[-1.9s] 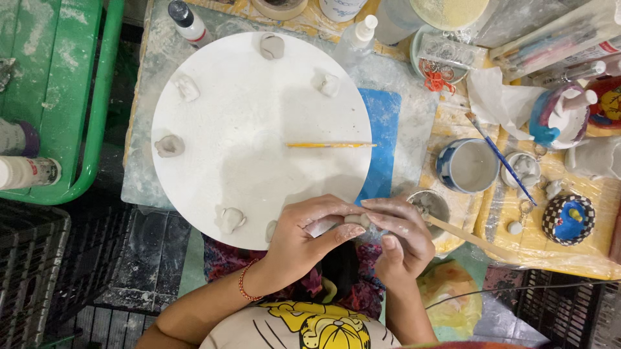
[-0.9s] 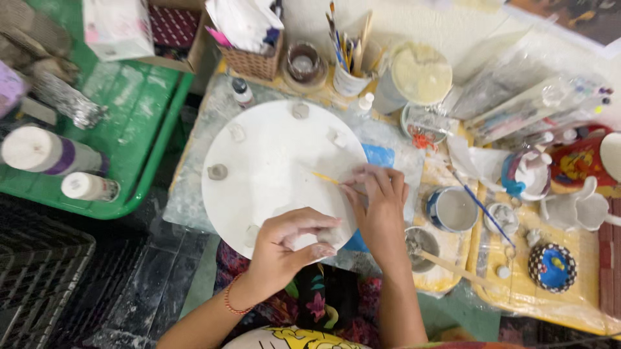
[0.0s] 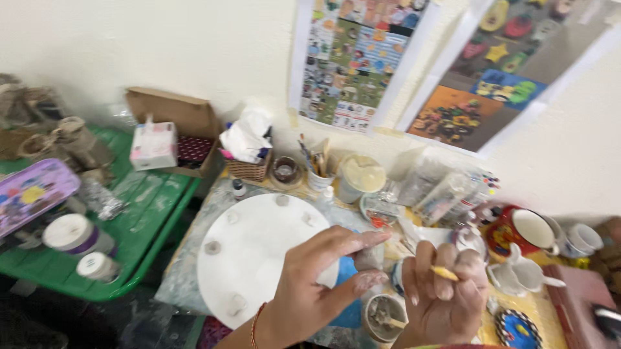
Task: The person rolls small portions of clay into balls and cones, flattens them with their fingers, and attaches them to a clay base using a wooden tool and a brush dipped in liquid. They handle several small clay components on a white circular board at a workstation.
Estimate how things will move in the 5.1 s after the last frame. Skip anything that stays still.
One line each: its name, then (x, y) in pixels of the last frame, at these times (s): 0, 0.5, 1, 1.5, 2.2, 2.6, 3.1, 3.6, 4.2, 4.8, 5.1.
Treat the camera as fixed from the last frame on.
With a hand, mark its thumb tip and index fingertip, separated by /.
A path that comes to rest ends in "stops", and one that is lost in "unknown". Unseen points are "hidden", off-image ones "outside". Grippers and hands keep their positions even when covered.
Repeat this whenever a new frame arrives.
small gray clay figure: (369, 258) (404, 253) (405, 241) (389, 221) (397, 241) stops
yellow sculpting tool: (444, 273) (484, 269) (536, 266) (495, 249) (478, 255) (474, 254) (474, 256) (473, 262) stops
left hand: (378, 279)/(380, 235) (417, 271)/(417, 232) (416, 259)/(425, 218) (404, 237)/(407, 196) (408, 262)/(401, 224) (410, 265)/(401, 225) (410, 269)/(402, 224) (409, 268)/(404, 226) (410, 265)/(396, 224) (410, 263)/(400, 224) (409, 266)/(402, 225)
right hand: (470, 287)/(457, 278) (514, 276)/(493, 266) (566, 284)/(526, 268) (498, 248)/(477, 245) (482, 252)/(467, 248) (477, 252)/(462, 253) (478, 253)/(460, 254) (474, 257)/(464, 250) (471, 257)/(460, 255) (480, 260)/(464, 261) (476, 259)/(464, 255)

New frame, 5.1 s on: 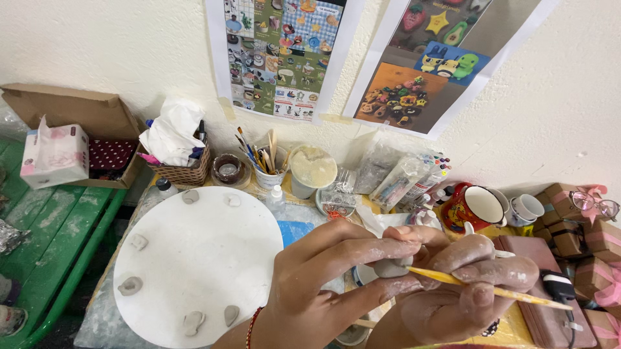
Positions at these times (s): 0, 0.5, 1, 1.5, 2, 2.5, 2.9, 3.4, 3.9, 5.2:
yellow sculpting tool: (487, 288) (484, 284) (482, 283) (482, 283) (482, 281) (479, 277) (479, 279) (483, 279) (484, 282) (482, 288)
left hand: (408, 292)/(400, 243) (408, 293)/(400, 246) (405, 289)/(398, 240) (402, 281)/(396, 237) (404, 287)/(394, 242) (405, 292)/(400, 242) (404, 295)/(401, 244) (404, 290)/(401, 242) (406, 277)/(398, 235) (403, 273)/(394, 235)

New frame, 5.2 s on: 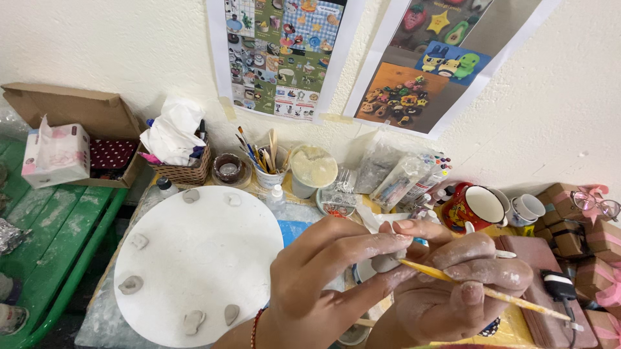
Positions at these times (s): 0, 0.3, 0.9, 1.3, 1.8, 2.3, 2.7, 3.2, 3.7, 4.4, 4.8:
small gray clay figure: (387, 260) (388, 262) (399, 256) (405, 259) (400, 259) (400, 252) (394, 219) (410, 227) (416, 233) (419, 240) (413, 233)
yellow sculpting tool: (482, 289) (487, 291) (491, 279) (494, 285) (491, 284) (492, 281) (494, 284) (507, 276) (507, 282) (500, 282) (498, 280)
left hand: (403, 274)/(393, 235) (404, 286)/(397, 242) (395, 280)/(412, 233) (397, 277)/(418, 242) (395, 280)/(416, 244) (393, 264)/(420, 240) (380, 219)/(418, 205) (397, 234)/(422, 212) (401, 237)/(427, 208) (404, 245)/(423, 223) (403, 246)/(415, 217)
right hand: (478, 283)/(472, 272) (483, 284)/(470, 273) (498, 277)/(463, 276) (505, 279)/(471, 277) (498, 279)/(472, 272) (496, 276)/(474, 268) (519, 290)/(484, 265) (511, 277)/(499, 260) (512, 282)/(486, 268) (500, 280)/(481, 271) (495, 275)/(482, 267)

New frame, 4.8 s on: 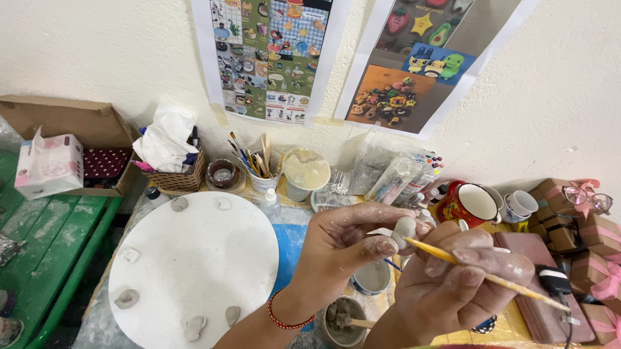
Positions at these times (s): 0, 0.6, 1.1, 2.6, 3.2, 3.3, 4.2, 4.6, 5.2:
small gray clay figure: (403, 232) (402, 231) (405, 232) (411, 237) (408, 235) (406, 232) (404, 239) stops
yellow sculpting tool: (486, 274) (483, 264) (489, 262) (500, 259) (495, 256) (507, 258) (500, 263) (500, 271) (505, 272)
left hand: (393, 244)/(405, 215) (394, 243)/(403, 215) (388, 233)/(410, 213) (393, 235)/(418, 222) (386, 223)/(418, 219) (385, 222)/(417, 215) (388, 224)/(413, 220) (385, 229)/(415, 226) (390, 245)/(413, 226)
right hand: (483, 270)/(471, 262) (483, 263)/(470, 255) (484, 260)/(469, 252) (506, 259)/(481, 252) (495, 256)/(481, 251) (499, 257)/(490, 250) (492, 260)/(475, 255) (493, 269)/(474, 258) (506, 272)/(486, 259)

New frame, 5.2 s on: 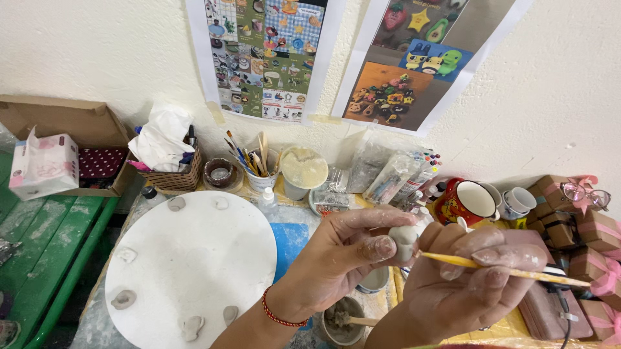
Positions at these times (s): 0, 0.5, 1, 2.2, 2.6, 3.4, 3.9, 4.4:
small gray clay figure: (404, 241) (403, 249) (401, 247) (400, 243) (402, 248) (400, 253) (397, 253) (395, 245)
yellow sculpting tool: (504, 269) (487, 258) (479, 260) (490, 274) (479, 261) (478, 258) (475, 263) (482, 265)
left hand: (388, 244)/(411, 224) (389, 252)/(409, 231) (385, 249)/(406, 229) (388, 249)/(403, 227) (385, 251)/(400, 230) (379, 246)/(408, 233) (376, 242)/(406, 233) (377, 243)/(392, 228)
right hand: (504, 270)/(484, 257) (492, 258)/(465, 259) (478, 257)/(463, 259) (480, 270)/(471, 262) (473, 260)/(460, 258) (473, 257)/(456, 254) (472, 262)/(457, 257) (472, 262)/(460, 259)

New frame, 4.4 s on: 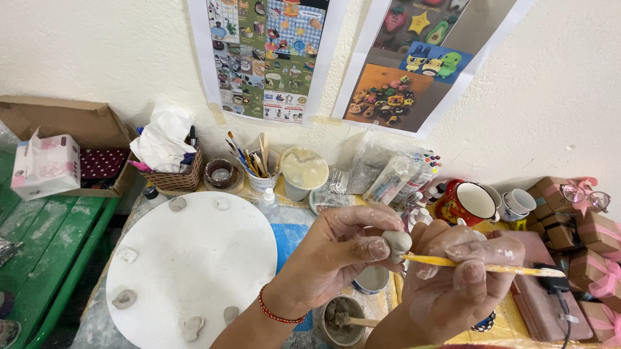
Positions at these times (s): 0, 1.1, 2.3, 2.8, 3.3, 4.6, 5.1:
small gray clay figure: (396, 245) (398, 246) (393, 235) (385, 228) (397, 242) (389, 264) (389, 260)
yellow sculpting tool: (482, 266) (478, 267) (475, 264) (448, 253) (450, 249) (436, 255) (439, 257)
left hand: (377, 243)/(393, 228) (380, 246)/(395, 229) (378, 239)/(394, 212) (383, 246)/(372, 210) (401, 281)/(404, 231) (372, 285)/(384, 258) (369, 283)/(379, 257)
right hand: (472, 263)/(461, 260) (469, 262)/(466, 260) (479, 266)/(470, 256) (415, 240)/(437, 236) (413, 244)/(438, 244) (407, 267)/(428, 252) (406, 264)/(432, 254)

